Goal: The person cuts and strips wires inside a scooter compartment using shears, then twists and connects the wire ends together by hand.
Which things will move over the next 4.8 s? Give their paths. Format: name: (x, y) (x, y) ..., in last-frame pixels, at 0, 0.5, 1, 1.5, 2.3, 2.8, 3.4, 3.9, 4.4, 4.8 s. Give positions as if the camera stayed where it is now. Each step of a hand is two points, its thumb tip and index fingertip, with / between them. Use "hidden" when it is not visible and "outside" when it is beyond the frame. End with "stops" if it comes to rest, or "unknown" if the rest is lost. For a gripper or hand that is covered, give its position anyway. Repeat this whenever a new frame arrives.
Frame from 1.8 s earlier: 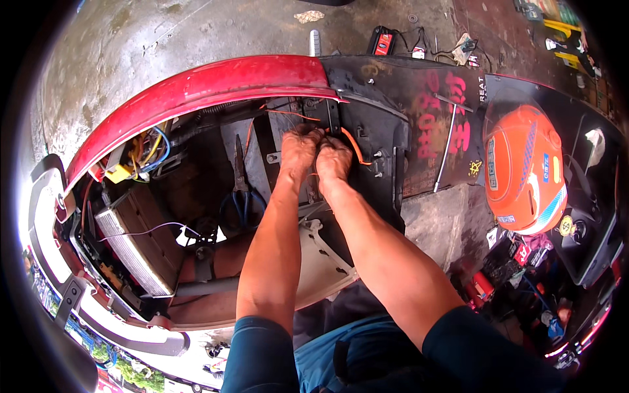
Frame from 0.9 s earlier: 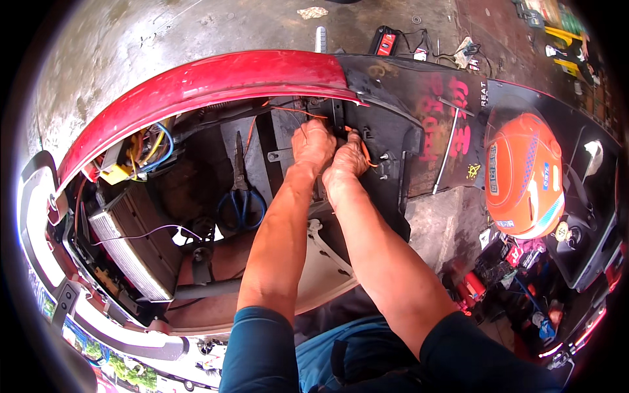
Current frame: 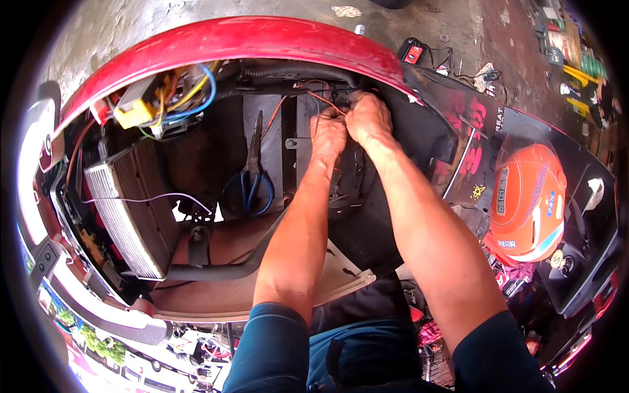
blue-handled shears: (253, 165) (253, 165) (253, 165) (258, 150) (245, 166) (254, 248) (263, 215) (262, 215) (268, 210) (267, 205)
thin orange wire: (326, 100) (334, 101) (340, 94) (329, 96) (294, 103) (296, 116) (267, 130) (265, 136) (269, 142) (274, 141)
left hand: (345, 114)/(348, 112) (352, 119)/(352, 114) (353, 119)/(352, 116) (276, 157)/(269, 158) (248, 192)/(236, 191) (271, 297)/(251, 282) (274, 269)/(243, 225) (272, 264)/(243, 221) (275, 260)/(254, 219) (272, 256)/(247, 212)
right hand: (354, 111)/(353, 100) (359, 121)/(354, 112) (354, 105)/(354, 109) (357, 124)/(345, 116) (284, 149)/(278, 139) (308, 125)/(302, 125) (298, 132)/(292, 127) (290, 156)/(292, 141) (293, 156)/(289, 144) (294, 148)/(301, 150)

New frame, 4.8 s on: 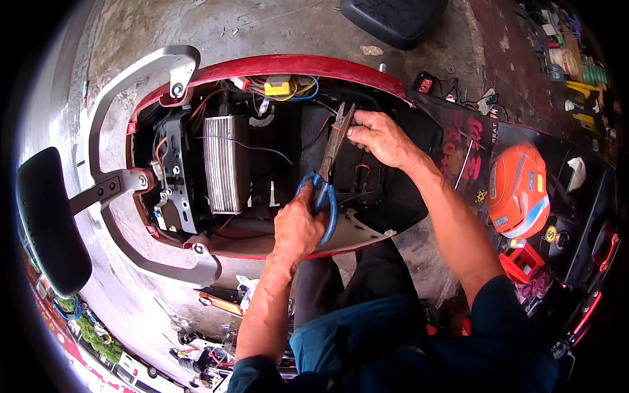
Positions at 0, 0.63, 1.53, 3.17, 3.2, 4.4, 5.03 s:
blue-handled shears: (323, 172) (332, 180) (341, 169) hidden hidden hidden hidden
left hand: (320, 212)/(306, 181) (344, 226)/(347, 198) (343, 225)/(371, 195) (368, 143)/(367, 136) (367, 141)/(366, 136) (359, 126)/(360, 125) (356, 125)/(357, 124)
right hand: (349, 129)/(350, 135) (351, 128)/(354, 141) (360, 127)/(361, 137) (378, 134)/(377, 137) (380, 131)/(378, 134) (364, 134)/(359, 133) (358, 138)/(358, 136)

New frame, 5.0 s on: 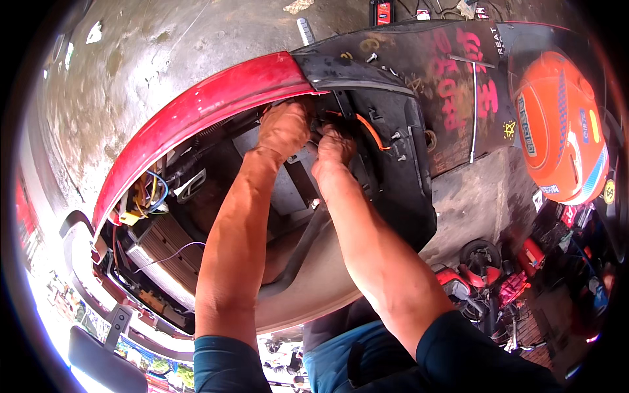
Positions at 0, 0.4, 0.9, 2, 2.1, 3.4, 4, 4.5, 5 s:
thin orange wire: hidden hidden hidden (240, 171) (239, 171) hidden hidden hidden (275, 208)
black wiring harness: hidden hidden hidden (197, 156) (198, 156) (131, 214) (129, 207) (180, 154) (180, 273)
left hand: (307, 116)/(310, 112) (310, 115)/(311, 110) (330, 119)/(326, 108) (270, 171)/(270, 169) (270, 172)/(271, 171) (167, 191)/(161, 189) (141, 186)/(146, 173) (360, 306)/(339, 305) (357, 292)/(351, 287)
right hand: (323, 124)/(322, 121) (327, 123)/(323, 117) (336, 119)/(330, 117) (215, 145)/(239, 151) (216, 147)/(242, 152) (226, 131)/(251, 144) (233, 128)/(246, 138) (252, 124)/(260, 96) (293, 310)/(288, 277)

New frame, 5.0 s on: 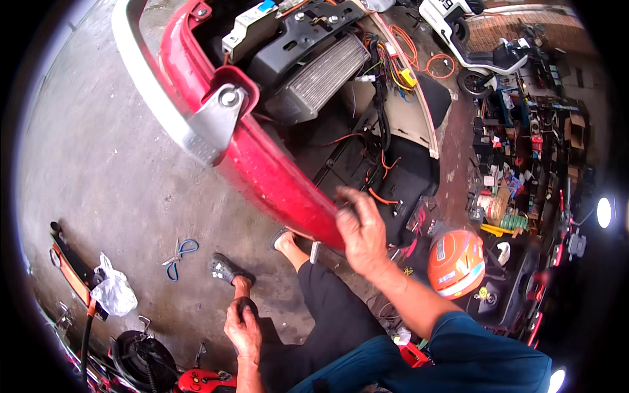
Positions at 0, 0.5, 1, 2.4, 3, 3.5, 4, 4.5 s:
blue-handled shears: (179, 257) (179, 257) (179, 257) (179, 257) (180, 258) (183, 273) (290, 331) (348, 186)
black wiring harness: (381, 103) (379, 82) (373, 85) (389, 82) hidden hidden (399, 108) (399, 108)
left hand: (245, 308)/(240, 301) (246, 306)/(243, 299) (332, 188)/(341, 165) (245, 271)/(235, 263) (183, 276)/(177, 276) (188, 300)/(182, 299) (220, 346)/(211, 330) (344, 232)/(337, 205)
right hand: (337, 214)/(342, 194) (365, 87)/(379, 76) (361, 93)/(372, 82) (381, 85)/(394, 80) (290, 206)/(295, 200) (362, 112)/(364, 109) (410, 332)/(341, 277) (419, 216)/(398, 192)

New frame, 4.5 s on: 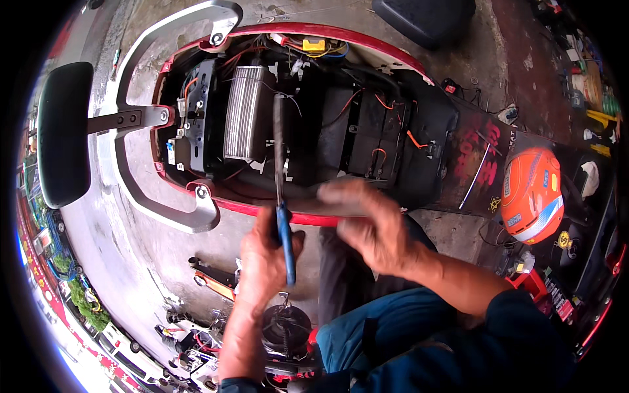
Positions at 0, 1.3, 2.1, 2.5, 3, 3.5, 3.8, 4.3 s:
blue-handled shears: (281, 204) (228, 51) (220, 59) (210, 107) (269, 141) (243, 305) (271, 285) hidden
black wiring harness: (339, 71) (329, 63) (311, 66) (327, 63) (327, 63) (322, 65) (337, 71) (327, 71)
left hand: (292, 236)/(282, 218) (211, 58)/(221, 51) (212, 57)/(219, 51) (240, 73)/(240, 69) (261, 139)/(267, 127) (261, 299)/(255, 302) (283, 287)/(276, 294) (250, 251)/(254, 250)
right hand: (336, 217)/(331, 187) (317, 55)/(305, 56) (310, 61)/(299, 69) (272, 48)/(250, 46) (352, 87)/(327, 96) (330, 62)/(320, 72) (348, 65)/(339, 74) (336, 71)/(329, 73)

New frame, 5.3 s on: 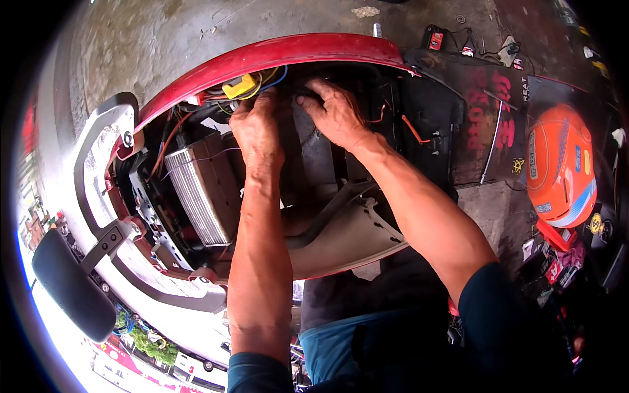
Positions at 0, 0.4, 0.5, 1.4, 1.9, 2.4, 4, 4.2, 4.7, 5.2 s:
thin orange wire: (374, 120) (374, 120) (374, 120) (374, 120) (345, 84) (369, 101) hidden hidden hidden hidden
black wiring harness: (285, 92) (300, 89) (301, 87) (314, 79) (310, 88) (310, 92) (321, 99) (319, 101) hidden hidden
left hand: (274, 89)/(276, 86) (284, 88)/(284, 87) (286, 88)/(286, 85) (303, 80)/(299, 78) (329, 92)/(329, 95) (346, 102)/(341, 110) (369, 121)/(368, 115) (367, 119)/(365, 116) (360, 119)/(362, 116) (360, 119)/(360, 117)
right hand: (302, 97)/(308, 85) (313, 91)/(318, 91) (313, 92)/(318, 92) (321, 79)/(319, 68) (335, 104)/(333, 94) (385, 124)/(379, 126) (374, 128)/(375, 125) (371, 130)/(370, 127) (374, 122)/(371, 120) (371, 125)/(369, 121)

